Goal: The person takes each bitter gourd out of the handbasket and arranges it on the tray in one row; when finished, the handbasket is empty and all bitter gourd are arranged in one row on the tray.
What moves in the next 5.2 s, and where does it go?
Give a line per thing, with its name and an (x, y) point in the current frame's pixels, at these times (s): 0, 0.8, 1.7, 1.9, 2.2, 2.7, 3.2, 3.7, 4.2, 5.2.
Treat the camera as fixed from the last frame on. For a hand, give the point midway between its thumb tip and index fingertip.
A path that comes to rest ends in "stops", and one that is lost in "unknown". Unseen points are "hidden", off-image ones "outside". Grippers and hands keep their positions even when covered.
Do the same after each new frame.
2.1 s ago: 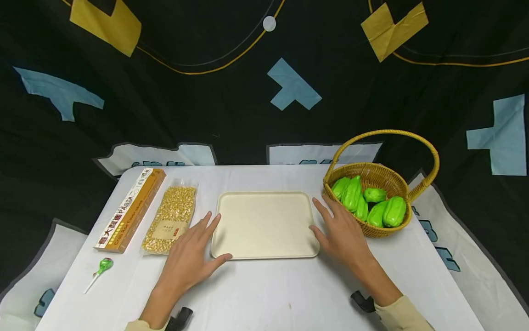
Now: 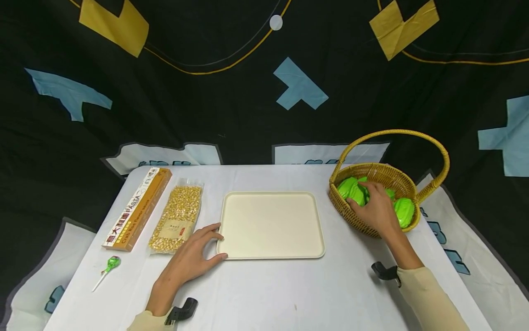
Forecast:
green bitter gourd: (357, 193) (357, 191) (358, 189) (360, 188) (359, 189) (347, 190) (330, 194) (308, 204) (287, 209) (255, 210)
right hand: (347, 191) (347, 189) (349, 185) (350, 183) (350, 184) (339, 187) (322, 191) (299, 200) (279, 204) (245, 205)

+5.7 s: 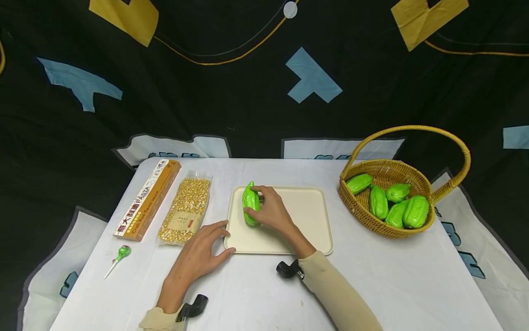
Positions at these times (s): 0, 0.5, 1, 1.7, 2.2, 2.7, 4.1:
green bitter gourd: (251, 204) (242, 204) stops
right hand: (242, 199) (234, 198) (232, 196) (241, 194) (250, 191) (272, 187) (346, 187)

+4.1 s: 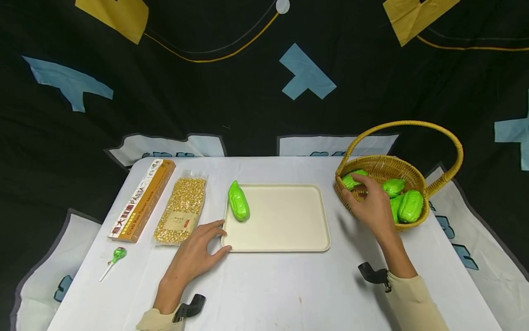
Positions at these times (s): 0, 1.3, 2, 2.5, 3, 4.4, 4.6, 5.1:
green bitter gourd: (393, 188) (393, 188) (388, 185) (387, 185) (387, 185) (381, 186) (377, 187) (370, 187)
right hand: (341, 184) (381, 175) (380, 179) (380, 179) (380, 179) (369, 179) (367, 181) (358, 183)

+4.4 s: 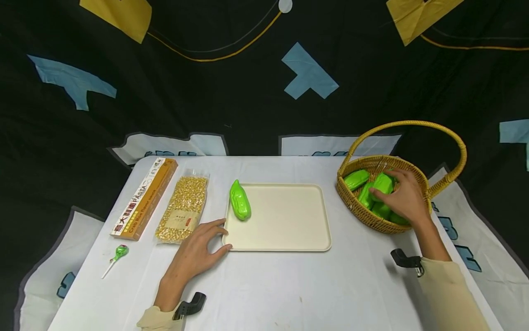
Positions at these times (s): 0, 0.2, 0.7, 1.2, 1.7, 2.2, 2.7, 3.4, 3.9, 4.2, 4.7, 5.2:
green bitter gourd: (383, 187) (379, 187) (372, 187) (361, 190) (346, 194) (328, 196) (310, 199) (294, 202) (279, 204) (271, 203) (262, 202) (256, 201)
right hand: (371, 180) (369, 181) (360, 184) (350, 188) (334, 193) (317, 195) (298, 199) (281, 204) (267, 204) (259, 205) (250, 205) (245, 204)

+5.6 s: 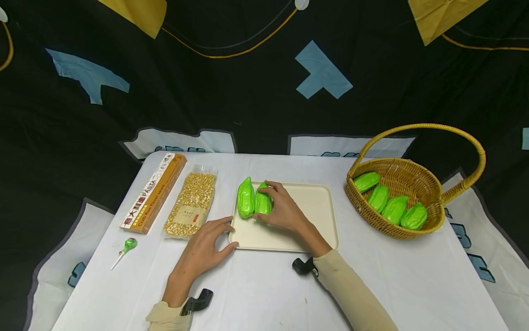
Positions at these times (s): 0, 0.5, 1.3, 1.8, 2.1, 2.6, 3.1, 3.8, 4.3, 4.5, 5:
right hand: (251, 203) (254, 203) (284, 200) (312, 194) (326, 191) (346, 184) (363, 183) (365, 178) (359, 174) stops

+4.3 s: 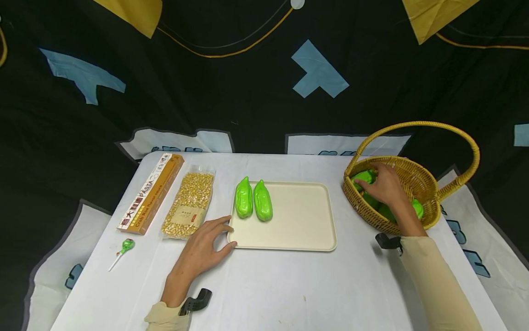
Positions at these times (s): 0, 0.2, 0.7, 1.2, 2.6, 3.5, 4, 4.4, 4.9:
green bitter gourd: (364, 178) (363, 179) (363, 178) (363, 179) (367, 180) (374, 180) (371, 180) (362, 184) (345, 191)
right hand: (356, 172) (356, 173) (355, 175) (353, 177) (354, 177) (363, 176) (361, 178) (351, 183) (333, 192)

